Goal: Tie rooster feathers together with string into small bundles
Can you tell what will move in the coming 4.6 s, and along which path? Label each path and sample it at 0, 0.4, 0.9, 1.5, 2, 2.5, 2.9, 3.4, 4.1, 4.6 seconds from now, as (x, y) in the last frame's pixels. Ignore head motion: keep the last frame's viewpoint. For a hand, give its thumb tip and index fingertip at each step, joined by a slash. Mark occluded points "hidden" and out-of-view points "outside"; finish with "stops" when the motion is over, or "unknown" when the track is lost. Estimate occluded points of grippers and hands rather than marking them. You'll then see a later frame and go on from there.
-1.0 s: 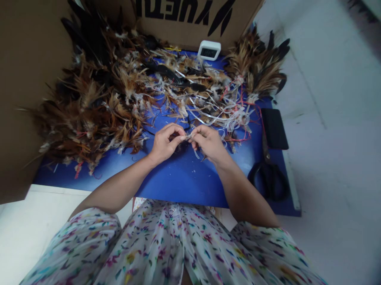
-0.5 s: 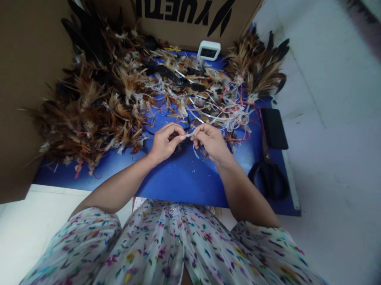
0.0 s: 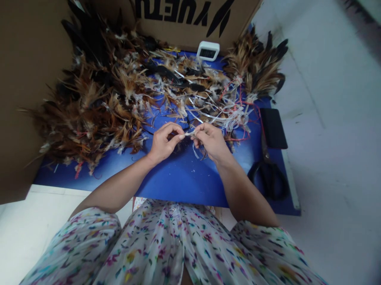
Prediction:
small brown feather bundle with dark tip: (190, 136) (191, 140) (189, 138) (181, 115) (173, 105) (53, 72) hidden hidden hidden hidden
left hand: (186, 135)/(182, 136) (189, 140)/(189, 138) (186, 134)/(184, 136) (176, 120)/(170, 126) (167, 118)/(162, 121) (41, 81)/(30, 82) (120, 107)/(123, 105) (177, 112)/(178, 109) (175, 105)/(181, 101) (168, 97)/(170, 98)
right hand: (193, 132)/(195, 133) (189, 136)/(191, 136) (188, 131)/(192, 134) (189, 125)/(192, 133) (184, 136)/(185, 139) (183, 138)/(182, 140) stops

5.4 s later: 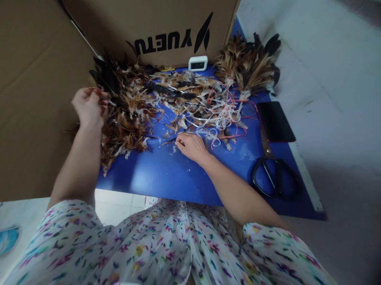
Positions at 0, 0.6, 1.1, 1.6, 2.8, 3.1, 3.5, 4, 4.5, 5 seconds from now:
small brown and white feather tuft: (179, 123) (179, 123) (182, 122) (176, 125) (179, 135) (177, 133) stops
left hand: (100, 85)/(95, 93) (123, 107)/(124, 110) (181, 124)/(183, 122) (174, 125)/(172, 127) (180, 135)/(177, 134) (176, 130)/(173, 131) (172, 126)/(170, 127) (182, 135)/(180, 140) (179, 132)/(175, 142) (178, 132)/(173, 141)
right hand: (178, 142)/(177, 144) (178, 142)/(177, 144) (178, 142)/(177, 144) (176, 142)/(176, 139) (181, 131)/(182, 134) (182, 131)/(181, 130) (183, 131)/(183, 133) (176, 132)/(181, 134) (178, 137)/(179, 135) (179, 138)/(179, 139)

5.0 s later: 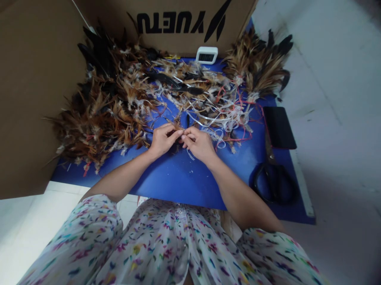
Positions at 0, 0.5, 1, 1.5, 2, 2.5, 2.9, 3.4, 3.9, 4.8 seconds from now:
left hand: (184, 130)/(176, 139) (179, 125)/(178, 128) (184, 130)/(183, 133) (184, 129)/(179, 139) (183, 129)/(181, 137) (185, 131)/(182, 139) (184, 131)/(181, 138) (185, 131)/(178, 140) (185, 132)/(181, 138) (183, 131)/(183, 128)
right hand: (182, 137)/(183, 137) (186, 132)/(187, 133) (185, 131)/(187, 133) (183, 136)/(183, 137) (202, 125)/(199, 123) (202, 127)/(201, 122) (198, 129)/(195, 126) (183, 138)/(180, 135) (183, 136)/(181, 136) (182, 134)/(186, 136)

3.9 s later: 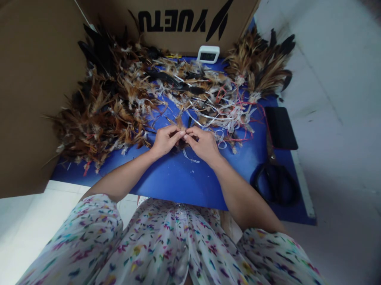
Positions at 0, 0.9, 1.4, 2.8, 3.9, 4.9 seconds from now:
small brown and white feather tuft: (182, 127) (181, 130) (205, 100) hidden hidden hidden
left hand: (186, 132)/(182, 138) (185, 130)/(184, 127) (180, 125)/(181, 128) (131, 109)/(108, 88) (75, 88)/(70, 83) (71, 74)/(71, 66)
right hand: (185, 136)/(183, 135) (183, 134)/(187, 136) (204, 106)/(205, 109) (184, 137)/(180, 138) stops

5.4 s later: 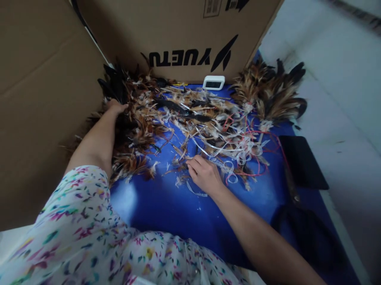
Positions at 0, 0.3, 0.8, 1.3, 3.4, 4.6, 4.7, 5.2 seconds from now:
bunch of long black feathers: (114, 84) (112, 83) (94, 76) (107, 47) (199, 127) hidden hidden hidden
clump of brown feathers: hidden hidden hidden hidden hidden (191, 156) (191, 159) (189, 170)
right hand: (189, 164)/(186, 164) (190, 163)/(186, 163) (191, 162)/(186, 162) (191, 161)/(186, 161) (189, 160)/(184, 160) (201, 154)/(199, 152) (203, 153)/(200, 151) (214, 162)/(205, 150)

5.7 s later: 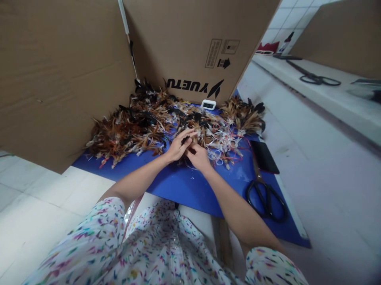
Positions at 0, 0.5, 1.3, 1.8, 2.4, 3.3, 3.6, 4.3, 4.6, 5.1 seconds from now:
long black feather: hidden (199, 135) (216, 131) (199, 122) hidden hidden hidden hidden hidden hidden
long black feather: hidden hidden hidden hidden hidden (219, 129) (214, 128) (212, 125) (210, 124) (187, 105)
left hand: (192, 139)/(199, 134) (192, 138)/(196, 132) (191, 143)/(192, 144) (184, 139)/(187, 139) (185, 137)/(186, 139) (192, 143)/(194, 145) (193, 145)/(194, 148) (196, 148)/(194, 149) (199, 148)/(194, 151) (188, 131)/(184, 134)
right hand: (184, 149)/(183, 149) (192, 143)/(193, 146) (207, 136)/(210, 140) (190, 151)/(190, 151) (183, 160)/(181, 159) (194, 139)/(195, 148) (196, 136)/(196, 150) (197, 136)/(197, 147) (195, 137)/(197, 148) (197, 144)/(199, 147)

